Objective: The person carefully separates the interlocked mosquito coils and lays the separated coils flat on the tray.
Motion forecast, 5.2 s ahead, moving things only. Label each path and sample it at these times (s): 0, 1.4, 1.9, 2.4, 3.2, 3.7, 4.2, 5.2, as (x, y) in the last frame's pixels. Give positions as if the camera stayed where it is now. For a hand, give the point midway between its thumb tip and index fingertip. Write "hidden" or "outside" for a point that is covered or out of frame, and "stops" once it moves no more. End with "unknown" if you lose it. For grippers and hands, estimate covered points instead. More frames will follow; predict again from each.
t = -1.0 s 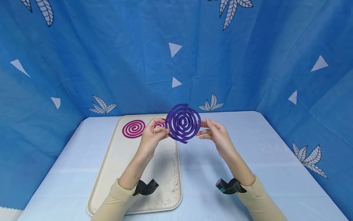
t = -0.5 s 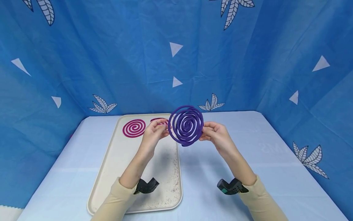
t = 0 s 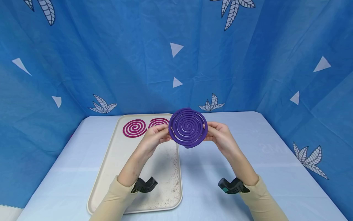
purple spiral mosquito coil: (188, 128) (183, 127) (182, 128) (183, 128) (179, 128) (176, 126) (164, 127) (129, 157)
purple spiral mosquito coil: (189, 128) (185, 128) (184, 130) (184, 130) (180, 131) (182, 129) (183, 129) (160, 152)
left hand: (171, 129) (166, 125) (166, 127) (166, 126) (163, 125) (160, 122) (149, 123) (115, 155)
right hand: (201, 126) (201, 127) (201, 126) (201, 128) (196, 131) (197, 129) (197, 128) (172, 149)

